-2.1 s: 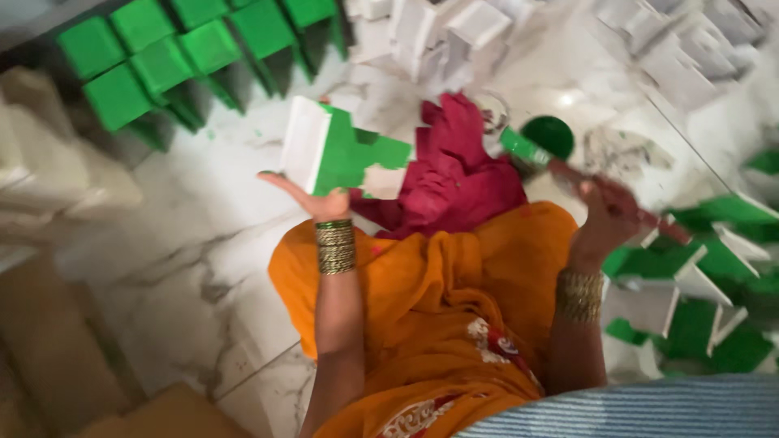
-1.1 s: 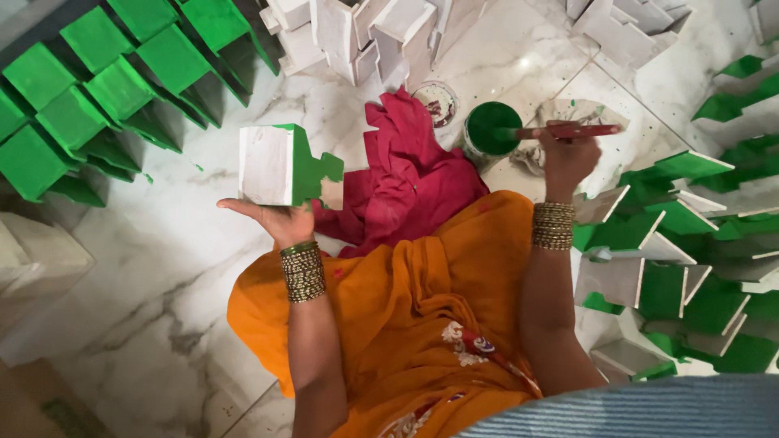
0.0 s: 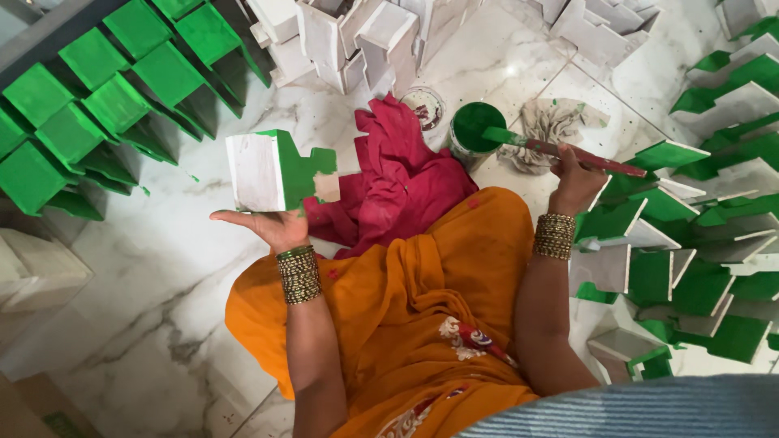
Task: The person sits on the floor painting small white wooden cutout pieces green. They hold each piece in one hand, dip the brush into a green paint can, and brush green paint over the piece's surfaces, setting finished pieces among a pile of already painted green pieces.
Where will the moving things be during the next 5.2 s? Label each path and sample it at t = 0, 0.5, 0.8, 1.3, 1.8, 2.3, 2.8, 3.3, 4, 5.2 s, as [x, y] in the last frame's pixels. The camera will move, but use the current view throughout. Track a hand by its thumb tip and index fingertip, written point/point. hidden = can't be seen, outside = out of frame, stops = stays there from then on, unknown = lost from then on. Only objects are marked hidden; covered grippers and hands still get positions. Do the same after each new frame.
green and white wooden cutout piece: [280, 172] [278, 171] [278, 170] [281, 172] [297, 165] [304, 159] stops
red-handled paintbrush: [564, 152] [576, 158] [584, 159] [561, 168] [596, 160] [438, 171] [437, 164] [436, 170] [453, 161] [456, 161]
left hand: [214, 215]/[250, 161] [212, 217]/[246, 162] [212, 216]/[247, 161] [213, 214]/[250, 161] [227, 208]/[263, 161] [233, 204]/[269, 159] [233, 205]/[270, 158] [231, 206]/[266, 158] [228, 208]/[263, 162] [235, 204]/[272, 157]
right hand: [563, 146]/[569, 148] [576, 148]/[583, 151] [581, 150]/[590, 151] [551, 175]/[558, 165] [586, 168]/[606, 157] [464, 174]/[465, 162] [460, 164]/[464, 155] [456, 173]/[458, 162] [467, 162]/[472, 154] [465, 158]/[470, 151]

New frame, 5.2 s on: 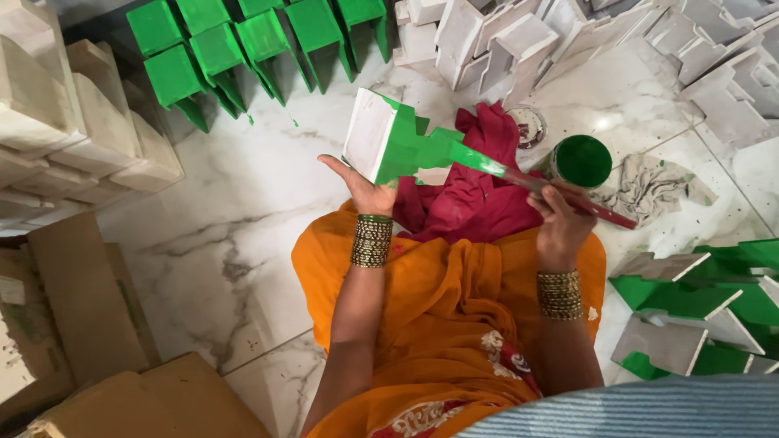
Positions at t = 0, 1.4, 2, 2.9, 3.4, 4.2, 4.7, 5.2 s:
red-handled paintbrush: [539, 186] [493, 191] [503, 200] [527, 200] [507, 187] [498, 182] [556, 207] [542, 213]
right hand: [550, 186]/[557, 181] [510, 197]/[514, 188] [522, 205]/[527, 196] [537, 201]/[546, 195] [518, 189]/[525, 182] [513, 188]/[521, 179] [568, 208]/[575, 206] [546, 209]/[552, 207]

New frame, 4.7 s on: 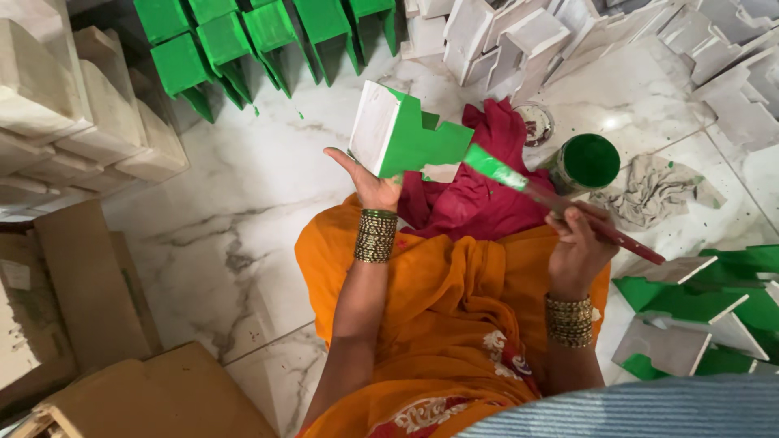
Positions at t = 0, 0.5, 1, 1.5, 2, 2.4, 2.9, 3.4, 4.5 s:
green and white wooden cutout piece: [404, 133] [401, 130] [401, 131] [401, 132] [399, 133] [396, 131] [400, 133] [397, 131] [383, 138]
red-handled paintbrush: [561, 207] [547, 212] [544, 220] [519, 208] [527, 215] [544, 219] [501, 195] [558, 205] [649, 205]
left hand: [327, 150]/[375, 120] [325, 149]/[372, 117] [324, 149]/[370, 118] [324, 151]/[370, 119] [322, 150]/[369, 119] [322, 150]/[367, 118] [322, 152]/[367, 122] [320, 153]/[366, 120] [322, 160]/[334, 130]
right hand: [574, 208]/[580, 206] [551, 208]/[558, 207] [568, 234]/[566, 233] [520, 224]/[530, 220] [530, 234]/[544, 231] [537, 227]/[543, 224] [525, 200]/[527, 193] [577, 209]/[576, 207] [644, 201]/[659, 199]

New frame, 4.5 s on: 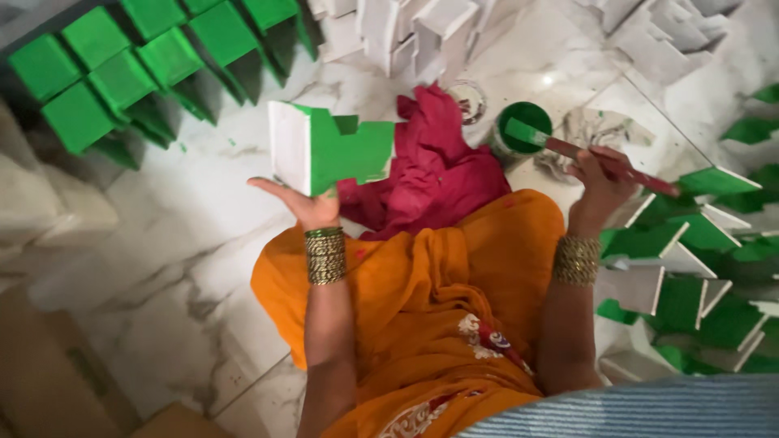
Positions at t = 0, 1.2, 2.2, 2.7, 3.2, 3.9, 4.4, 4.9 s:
red-handled paintbrush: [590, 158] [598, 150] [627, 167] [591, 175] [623, 181] [466, 188] stops
left hand: [266, 184]/[273, 149] [245, 184]/[285, 140] [243, 182]/[285, 137] [243, 181]/[284, 135] [250, 181]/[287, 139] [255, 177]/[293, 138] stops
right hand: [585, 155]/[598, 150] [591, 145]/[602, 141] [623, 161]/[637, 159] [584, 180]/[587, 169] [615, 191]/[628, 177] [491, 195]/[494, 181] [487, 191]/[490, 178] [490, 197]/[495, 184]

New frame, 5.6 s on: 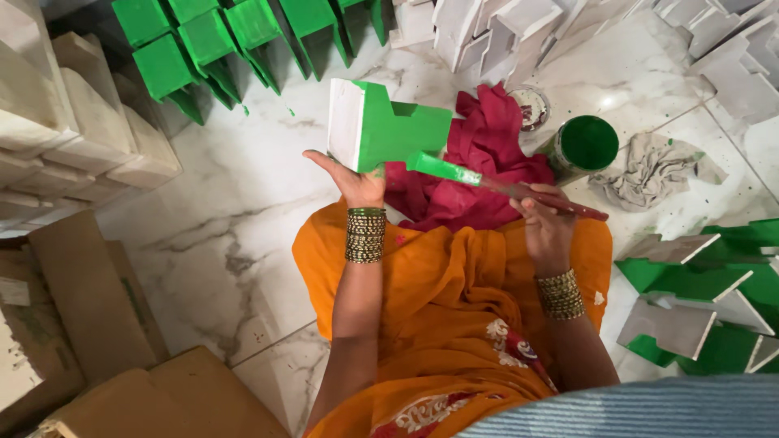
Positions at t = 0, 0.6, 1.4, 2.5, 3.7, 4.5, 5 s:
red-handled paintbrush: [509, 190] [517, 194] [544, 187] [496, 178] [502, 163] [496, 145] [558, 178]
right hand: [531, 202]/[539, 190] [538, 205]/[544, 191] [554, 196]/[560, 186] [520, 192]/[528, 179] [522, 174]/[531, 162] [518, 161]/[528, 144] [567, 181]/[578, 175]

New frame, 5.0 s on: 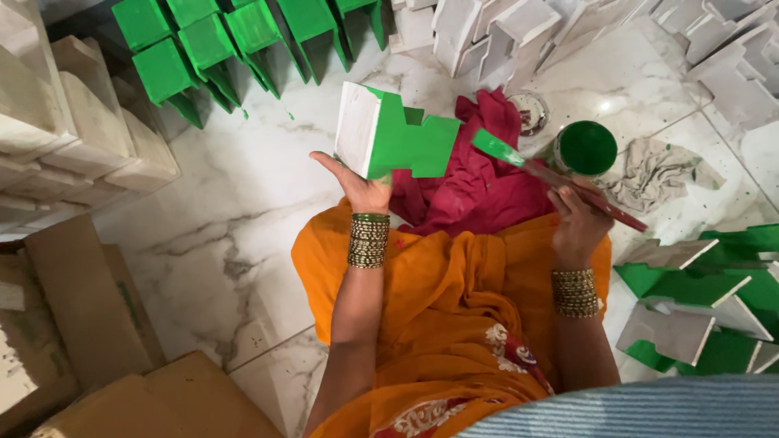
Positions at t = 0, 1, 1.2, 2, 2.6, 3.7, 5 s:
green and white wooden cutout piece: [391, 133] [376, 122] [383, 124] [383, 127] [427, 155] [435, 166] [428, 148]
red-handled paintbrush: [557, 183] [522, 191] [499, 180] [561, 196] [548, 167] [564, 183] [548, 221]
left hand: [314, 153]/[358, 121] [304, 156]/[342, 109] [309, 155]/[349, 110] [313, 158]/[357, 117] [378, 143]/[437, 142] [400, 151]/[446, 157] [426, 155]/[436, 138]
right hand: [566, 186]/[577, 180] [547, 202]/[552, 190] [527, 189]/[530, 177] [573, 200]/[578, 192] [565, 173]/[570, 154] [571, 192]/[584, 176] [538, 222]/[559, 219]

